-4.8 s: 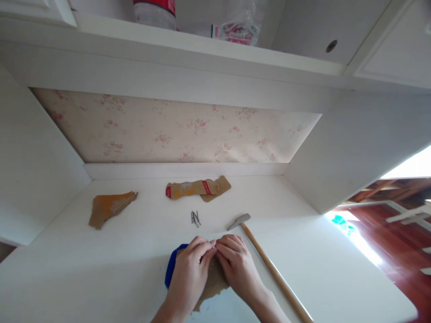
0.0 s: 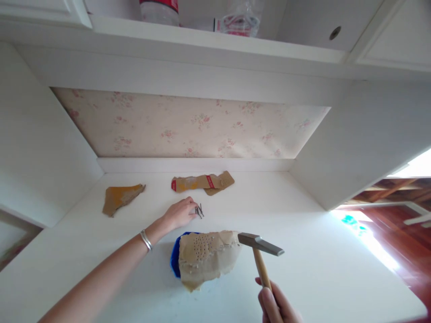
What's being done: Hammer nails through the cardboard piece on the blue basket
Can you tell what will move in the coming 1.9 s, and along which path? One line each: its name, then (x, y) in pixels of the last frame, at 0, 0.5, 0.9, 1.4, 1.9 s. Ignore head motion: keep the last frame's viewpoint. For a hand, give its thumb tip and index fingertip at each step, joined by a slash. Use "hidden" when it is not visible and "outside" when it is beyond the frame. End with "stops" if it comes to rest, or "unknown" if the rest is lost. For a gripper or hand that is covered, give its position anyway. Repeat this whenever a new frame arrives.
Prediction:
left hand: (196, 215)/(199, 210) (202, 210)/(202, 215) (206, 203)/(207, 205) (213, 234)/(212, 236) (215, 236)/(214, 238)

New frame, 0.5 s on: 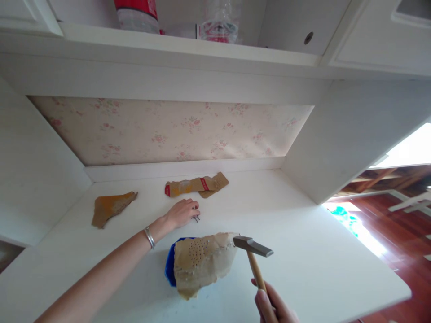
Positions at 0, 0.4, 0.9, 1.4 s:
left hand: (197, 214)/(197, 219) (200, 207)/(201, 209) (207, 238)/(206, 240) (209, 240)/(209, 242)

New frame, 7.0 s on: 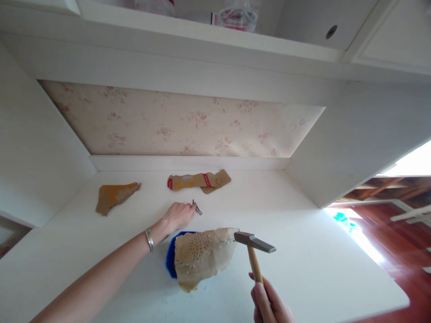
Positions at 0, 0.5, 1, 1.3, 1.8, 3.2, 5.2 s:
wooden-handled hammer: hidden hidden (249, 264) (245, 265) (245, 267) (240, 261) hidden
small metal nail: (193, 204) (191, 203) (185, 204) (185, 215) (209, 226) (214, 231) (213, 234)
left hand: (192, 211)/(193, 212) (190, 209)/(190, 210) (180, 205)/(180, 207) (183, 207)/(185, 207) (210, 230)/(212, 225) (213, 233)/(217, 229) (212, 238)/(216, 220)

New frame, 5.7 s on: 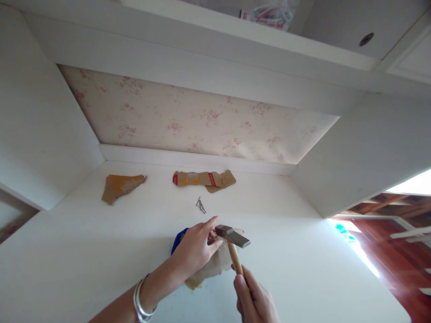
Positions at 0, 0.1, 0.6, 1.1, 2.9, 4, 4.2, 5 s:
wooden-handled hammer: (236, 261) (238, 262) (236, 262) (239, 259) hidden (245, 257) (242, 254) (235, 249)
small metal nail: hidden hidden hidden hidden (198, 190) (219, 225) (218, 228) (217, 230)
left hand: (219, 241)/(221, 219) (218, 241)/(221, 219) (219, 242)/(218, 218) (219, 243)/(218, 218) (188, 196)/(193, 196) (222, 220)/(221, 225) (221, 224)/(223, 230) (220, 228)/(220, 237)

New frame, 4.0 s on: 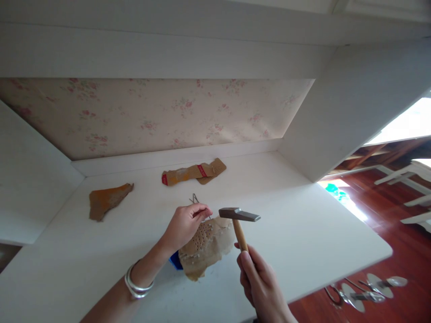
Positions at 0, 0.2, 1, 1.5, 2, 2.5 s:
wooden-handled hammer: (241, 239) (237, 236) (229, 234) (226, 235) (226, 234) (232, 239)
left hand: (211, 210)/(212, 215) (212, 214)/(215, 219) (212, 217)/(214, 226) (212, 218)/(214, 227) (211, 219)/(210, 231) (213, 221)/(214, 227)
right hand: (243, 251)/(234, 248) (239, 247)/(230, 245) (232, 246)/(223, 246) (229, 249)/(221, 249) (229, 248)/(222, 250) (232, 251)/(225, 250)

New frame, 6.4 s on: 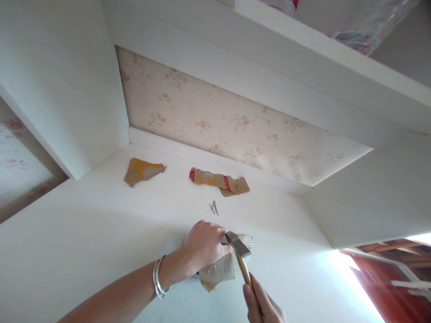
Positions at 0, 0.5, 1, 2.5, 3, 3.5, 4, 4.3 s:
wooden-handled hammer: hidden hidden (243, 261) hidden hidden (281, 290) (274, 282) (272, 280)
small metal nail: hidden hidden hidden hidden hidden hidden (231, 221) (237, 240)
left hand: (234, 245)/(224, 245) (236, 247)/(224, 243) (234, 246)/(223, 242) (212, 207)/(211, 206) (217, 209)/(214, 212) (223, 207)/(220, 210) (235, 226)/(231, 223) (239, 239)/(233, 241)

